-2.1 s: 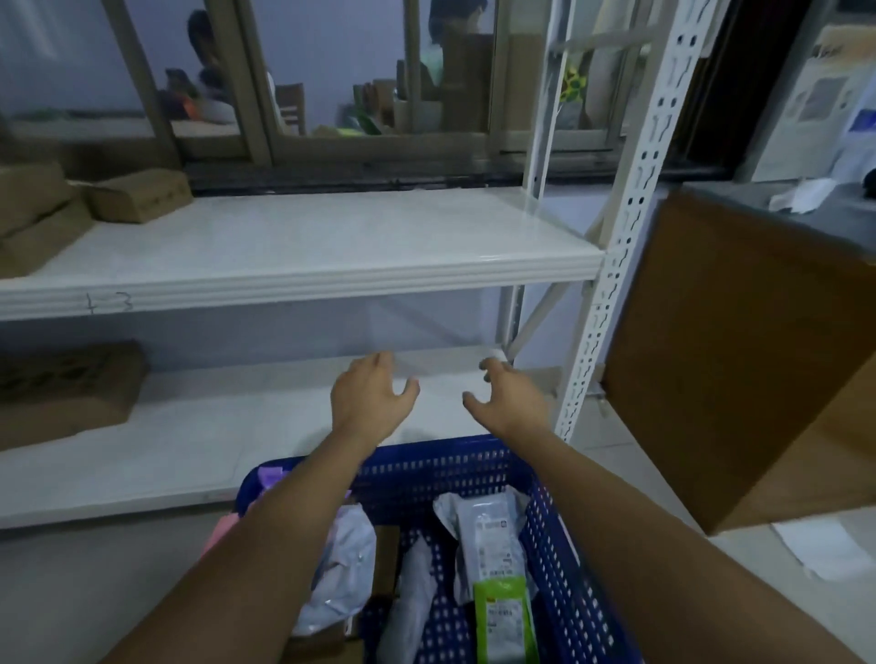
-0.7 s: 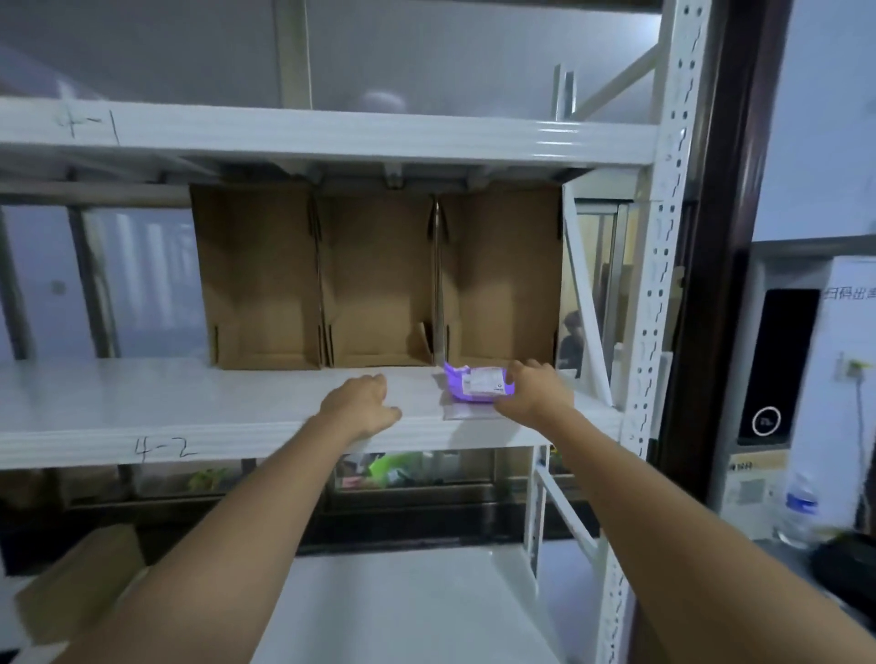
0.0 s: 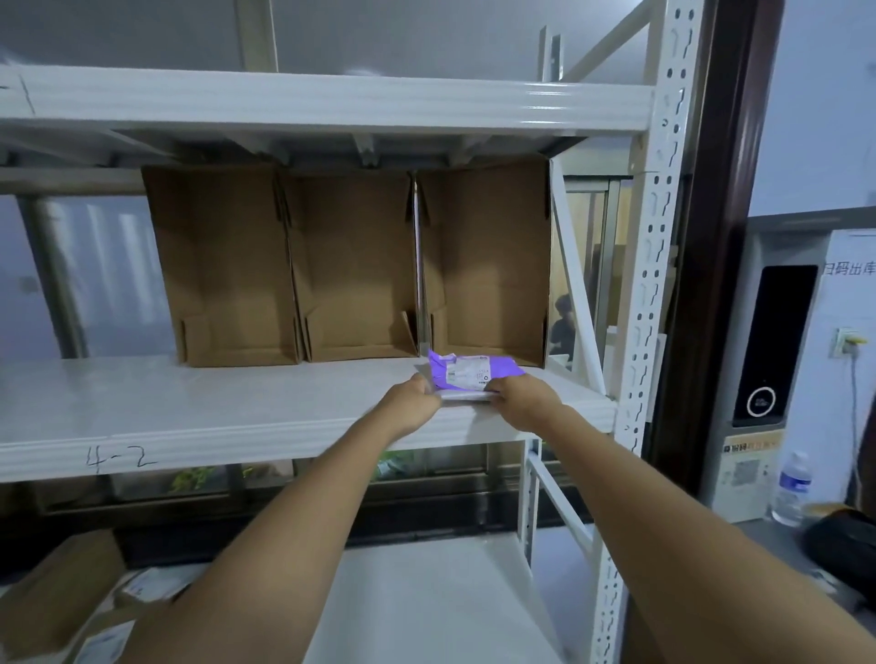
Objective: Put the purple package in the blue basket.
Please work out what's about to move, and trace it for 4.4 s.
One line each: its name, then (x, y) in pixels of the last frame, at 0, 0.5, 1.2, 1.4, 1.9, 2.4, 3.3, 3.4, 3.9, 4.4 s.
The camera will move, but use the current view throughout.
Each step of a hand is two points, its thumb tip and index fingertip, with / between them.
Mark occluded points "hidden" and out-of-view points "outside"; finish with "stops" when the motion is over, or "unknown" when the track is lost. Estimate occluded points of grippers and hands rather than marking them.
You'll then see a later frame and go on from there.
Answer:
purple package in clear wrap with white label: (472, 372) (431, 383) (409, 421) (389, 418) (375, 483) (416, 580) outside outside outside outside
left hand: (436, 398)/(430, 401) (403, 398)/(407, 390) (382, 453)/(377, 456) (353, 422)/(348, 422) (349, 474)/(349, 458) (388, 583)/(385, 563) outside outside outside outside
right hand: (493, 394)/(487, 389) (458, 398)/(467, 419) (455, 428)/(472, 432) (430, 440)/(435, 443) (409, 470)/(415, 460) (447, 576)/(455, 556) outside outside outside outside

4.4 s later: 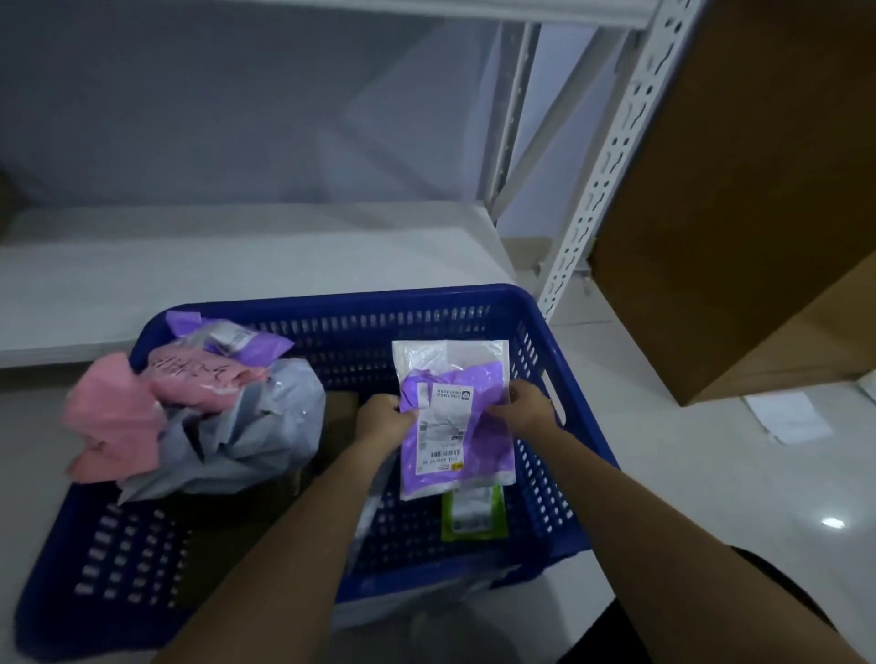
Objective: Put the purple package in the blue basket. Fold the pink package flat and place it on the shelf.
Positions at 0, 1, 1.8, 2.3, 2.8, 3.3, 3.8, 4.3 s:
purple package in clear wrap with white label: (454, 419) (474, 478) (475, 497) (456, 452) stops
pink package with black handwriting: (200, 376) (200, 376) (200, 376) (200, 376) (200, 376) (200, 376) (174, 375) (173, 373)
left hand: (417, 412)/(415, 424) (435, 482)/(429, 485) (430, 471)/(423, 466) (431, 419)/(420, 405) (287, 303)/(273, 293) (131, 340)/(69, 339) (146, 392)/(77, 404) (140, 386)/(84, 393)
right hand: (487, 409)/(497, 406) (503, 461)/(510, 470) (494, 450)/(500, 452) (443, 418)/(470, 394) (311, 386)/(348, 362) (263, 354)/(299, 346) (189, 397)/(215, 351) (194, 383)/(213, 376)

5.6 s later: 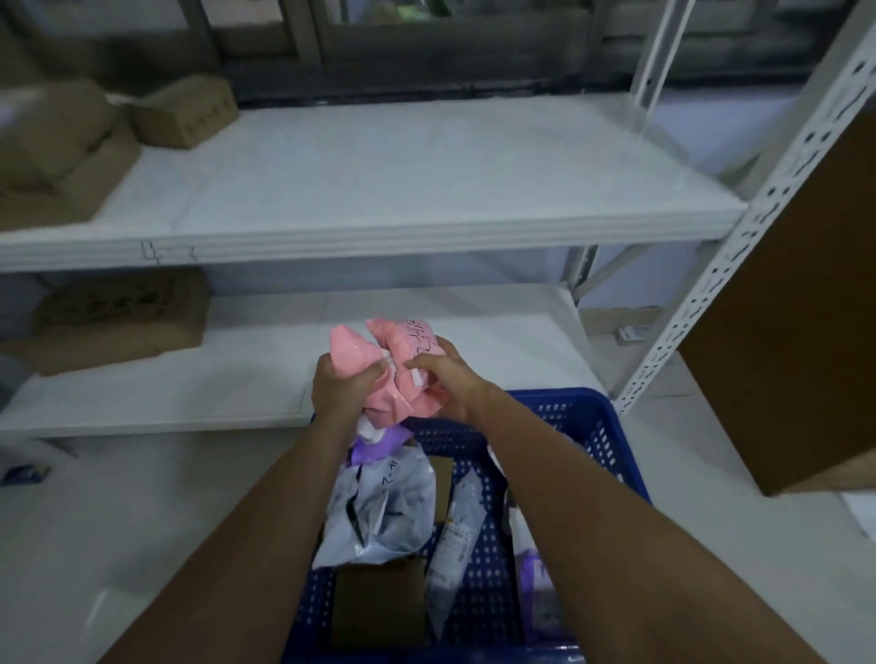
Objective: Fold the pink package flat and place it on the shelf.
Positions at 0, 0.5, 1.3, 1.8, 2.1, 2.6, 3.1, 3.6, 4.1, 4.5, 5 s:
pink package with black handwriting: (415, 359) (408, 142) hidden hidden hidden hidden hidden hidden hidden hidden hidden
crumpled pink package: (364, 371) (305, 123) hidden hidden hidden hidden hidden hidden hidden hidden hidden
left hand: (389, 362)/(354, 359) (359, 85)/(304, 133) unknown
right hand: (401, 370)/(415, 346) (384, 143)/(405, 125) unknown

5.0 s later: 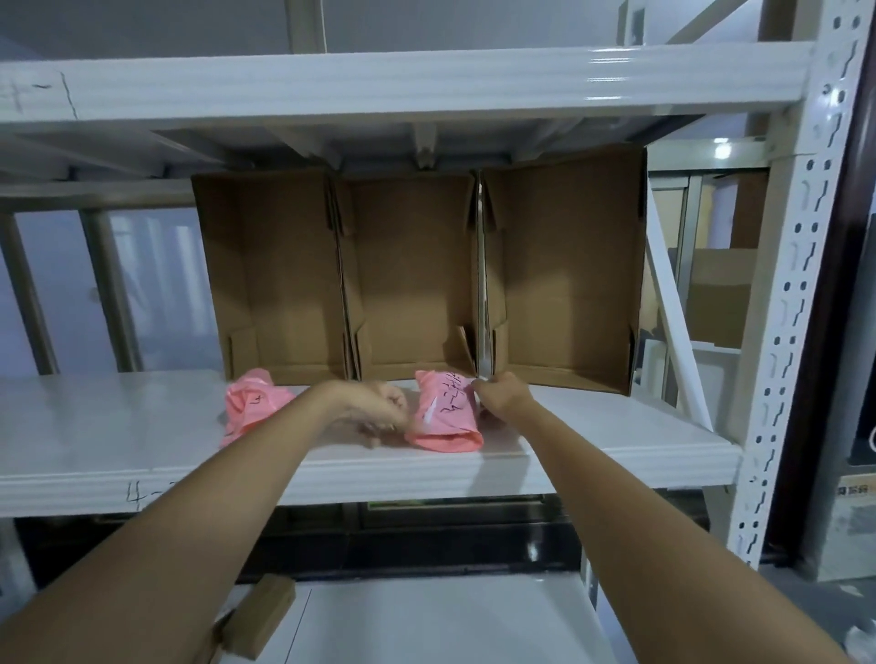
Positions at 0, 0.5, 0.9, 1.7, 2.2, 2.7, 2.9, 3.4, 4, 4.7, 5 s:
pink package with black handwriting: (445, 411) (437, 405) (429, 408) (430, 396) (434, 388) (457, 372) (454, 379) (448, 426) (449, 435) stops
left hand: (425, 438)/(405, 426) (451, 394)/(432, 376) (446, 400)/(430, 377) (444, 394)/(426, 360) (450, 392)/(436, 360) (469, 404)/(453, 385) (456, 415)/(447, 399) (431, 369)/(426, 374) (461, 420)/(459, 398) (458, 417)/(457, 415) (459, 419)/(459, 419)
right hand: (471, 382)/(477, 402) (461, 352)/(466, 365) (469, 365)/(460, 368) (479, 338)/(479, 361) (468, 344)/(469, 346) (488, 315)/(480, 330) (486, 317)/(489, 322) (473, 354)/(476, 370) (434, 389)/(439, 398) (434, 390)/(439, 415) (433, 390)/(438, 414)

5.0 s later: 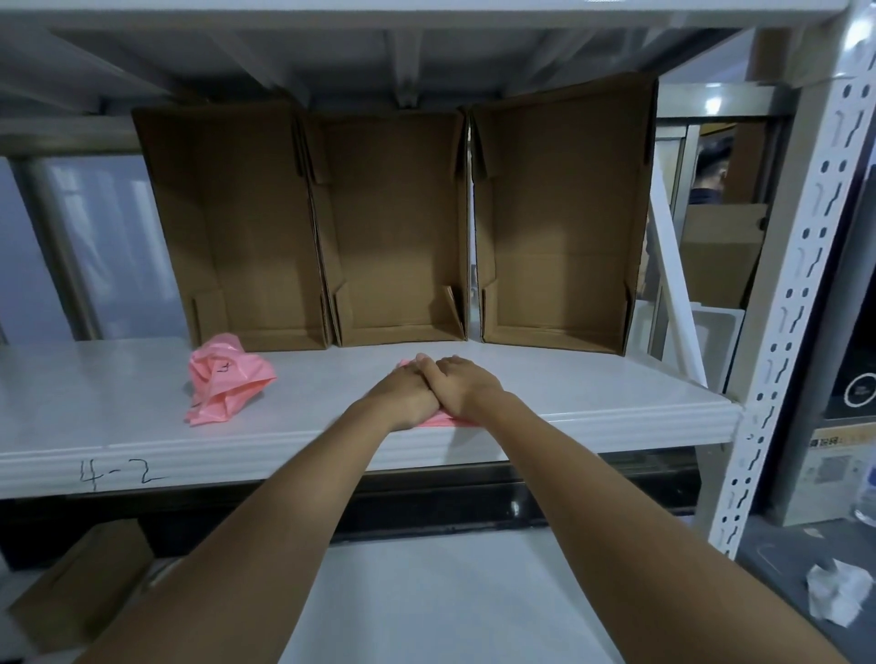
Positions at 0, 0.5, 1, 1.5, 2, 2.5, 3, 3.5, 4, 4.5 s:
pink package with black handwriting: (438, 401) (436, 400) (435, 400) (424, 390) (431, 401) (438, 392) (447, 389) (457, 356) (421, 382) (421, 398)
left hand: (448, 383)/(448, 383) (450, 387)/(440, 371) (442, 378)/(430, 367) (436, 392)/(435, 361) (432, 378)/(429, 360) (412, 383)/(412, 370) (436, 352)/(425, 366) (442, 317)/(466, 352) (385, 343)/(394, 338) (439, 393)/(439, 358)
right hand: (421, 352)/(425, 378) (425, 359)/(432, 377) (439, 356)/(454, 375) (423, 377)/(434, 368) (433, 364)/(433, 363) (458, 364)/(464, 363) (489, 341)/(484, 360) (462, 296)/(429, 342) (461, 336)/(460, 351) (407, 372)/(414, 351)

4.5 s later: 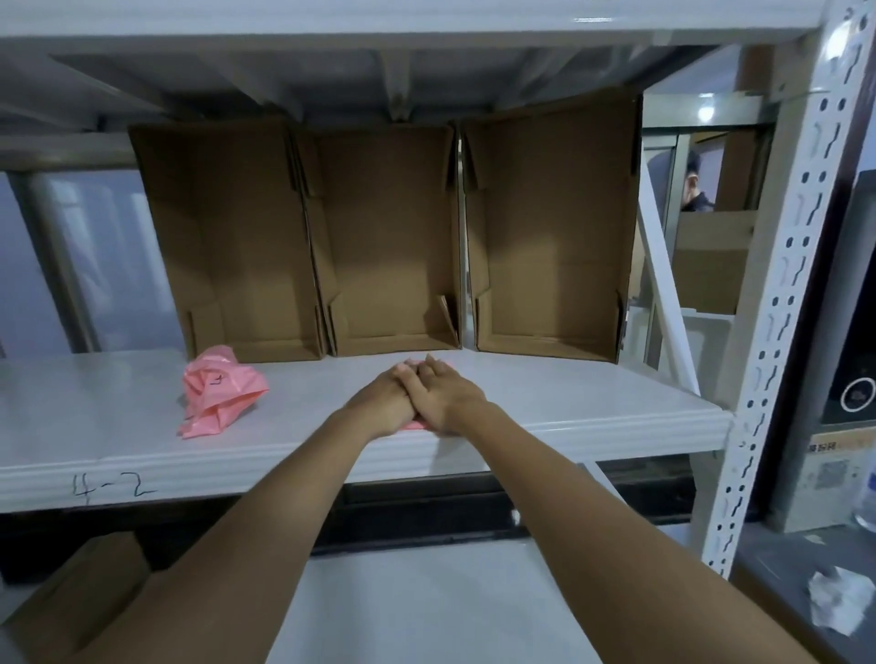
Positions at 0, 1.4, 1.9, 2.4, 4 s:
pink package with black handwriting: (415, 408) (418, 398) (430, 386) (424, 397) (426, 402)
left hand: (433, 402)/(433, 368) (382, 384)/(381, 378) unknown
right hand: (400, 382)/(408, 361) (431, 367)/(452, 371) (395, 352)/(399, 360) (409, 349)/(405, 376) (409, 347)/(409, 371)

